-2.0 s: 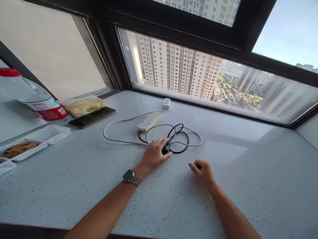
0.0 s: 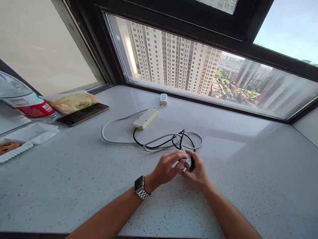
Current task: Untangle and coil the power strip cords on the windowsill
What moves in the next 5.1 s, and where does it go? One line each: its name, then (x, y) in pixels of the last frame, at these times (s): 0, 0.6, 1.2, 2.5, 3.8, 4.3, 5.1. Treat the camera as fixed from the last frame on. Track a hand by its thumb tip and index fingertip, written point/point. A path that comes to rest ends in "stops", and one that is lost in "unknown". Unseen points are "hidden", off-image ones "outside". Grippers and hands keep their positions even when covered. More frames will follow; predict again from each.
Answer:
cream power strip with black cord: (169, 141) (168, 140) (172, 139) (176, 138) (193, 146) (195, 149) (206, 145)
gray cord with white cube socket: (161, 148) (158, 149) (162, 148) (170, 143) (182, 152) (186, 154) (194, 146)
left hand: (183, 159)/(188, 159) (182, 152)/(180, 151) (182, 160)/(182, 162) (175, 153)/(172, 149) (186, 135)/(178, 125) (181, 152)/(179, 138) (172, 146)/(172, 145)
right hand: (179, 169)/(184, 151) (183, 165)/(186, 151) (194, 156)/(195, 144) (178, 166)/(177, 162) (211, 145)/(210, 144) (209, 138)/(211, 138) (283, 150)/(287, 152)

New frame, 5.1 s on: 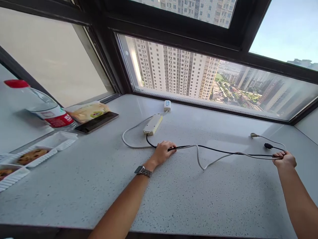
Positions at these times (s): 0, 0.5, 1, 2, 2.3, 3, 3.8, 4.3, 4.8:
cream power strip with black cord: (209, 148) (206, 142) (203, 139) (201, 143) (201, 143) (202, 145) (202, 148) stops
gray cord with white cube socket: (197, 149) (199, 143) (196, 141) (192, 152) (192, 152) (195, 152) (199, 145) (199, 143) (199, 140)
left hand: (176, 150)/(176, 149) (173, 151)/(175, 147) (169, 145)/(170, 145) (175, 149)/(176, 143) (175, 150)/(176, 144) (176, 150)/(176, 145) (178, 152)/(178, 146) (177, 151)/(177, 150) (177, 149)/(176, 150)
right hand: (285, 151)/(289, 153) (281, 162)/(292, 168) (225, 153)/(225, 151) (217, 162)/(219, 168) (218, 161)/(221, 170) (224, 161)/(219, 168) (245, 161)/(227, 168) (247, 171)/(228, 167) (236, 155)/(227, 163)

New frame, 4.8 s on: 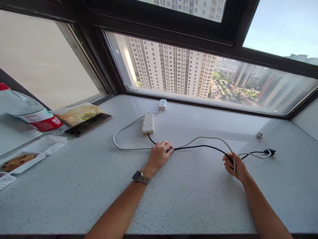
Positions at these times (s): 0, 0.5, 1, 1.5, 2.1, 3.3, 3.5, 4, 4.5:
gray cord with white cube socket: (195, 139) (195, 139) (195, 138) (196, 140) (196, 140) (195, 134) (195, 132) (192, 129) (191, 129)
left hand: (173, 149)/(173, 149) (173, 151)/(172, 150) (173, 148)/(172, 149) (174, 147)/(175, 144) (172, 145)/(173, 142) (170, 142)/(169, 141) stops
right hand: (232, 152)/(223, 161) (229, 149)/(222, 156) (232, 147)/(228, 145) (233, 148)/(230, 146) (227, 153)/(227, 146) (228, 151)/(226, 144) (228, 152)/(225, 145) (227, 154)/(221, 149) (225, 159)/(218, 155)

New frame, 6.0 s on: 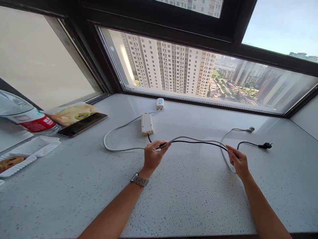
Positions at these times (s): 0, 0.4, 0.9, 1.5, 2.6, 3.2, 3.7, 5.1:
cream power strip with black cord: (196, 143) (196, 142) (194, 145) (194, 149) (195, 142) (196, 147) (195, 148) (196, 144)
gray cord with white cube socket: (189, 137) (189, 138) (188, 141) (188, 156) (190, 150) (189, 148) (189, 151) (189, 146)
left hand: (170, 144)/(169, 144) (170, 144)/(169, 145) (169, 144)/(168, 146) (169, 145)/(169, 145) (169, 145)/(168, 145) (172, 149)/(167, 152) (165, 144)/(160, 152) (176, 149)/(174, 140)
right hand: (229, 151)/(224, 145) (228, 151)/(223, 145) (222, 156)/(216, 153) (216, 165)/(210, 164) (222, 157)/(220, 155) (221, 158)/(227, 165) (216, 165)/(227, 169) (217, 161)/(218, 162)

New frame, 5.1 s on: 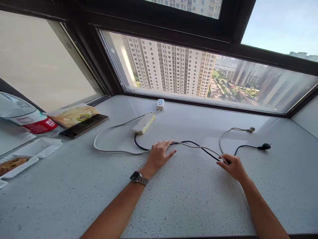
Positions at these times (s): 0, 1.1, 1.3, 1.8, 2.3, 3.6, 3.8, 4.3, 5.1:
left hand: (176, 150)/(174, 140) (176, 151)/(176, 143) (173, 147)/(175, 143) (174, 148)/(172, 152) (171, 146)/(172, 148) (171, 145)/(161, 156) (169, 143)/(165, 152) (169, 144)/(162, 153) (171, 145)/(161, 154)
right hand: (217, 162)/(218, 162) (216, 158)/(224, 166) (215, 159)/(220, 164) (213, 163)/(218, 166) (218, 158)/(215, 163) (232, 150)/(233, 160) (232, 150)/(233, 159) (229, 151)/(234, 163) (228, 151)/(225, 158)

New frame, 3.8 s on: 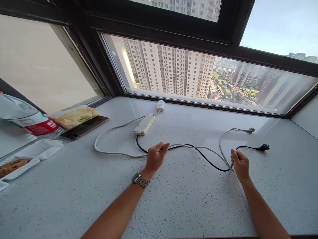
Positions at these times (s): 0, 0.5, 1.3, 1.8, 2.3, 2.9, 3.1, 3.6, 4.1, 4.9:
left hand: (169, 144)/(165, 153) (170, 145)/(163, 154) (172, 146)/(162, 155) (173, 147)/(169, 153) (173, 147)/(170, 153) (174, 148)/(169, 158) (174, 148)/(172, 156) (170, 144)/(172, 153) (170, 144)/(174, 148) (174, 148)/(175, 144)
right hand: (232, 151)/(233, 160) (229, 152)/(234, 164) (228, 152)/(225, 159) (226, 153)/(224, 160) (225, 153)/(224, 161) (224, 153)/(224, 161) (225, 153)/(224, 162) (224, 153)/(224, 162) (224, 153)/(225, 163) (231, 149)/(228, 151)

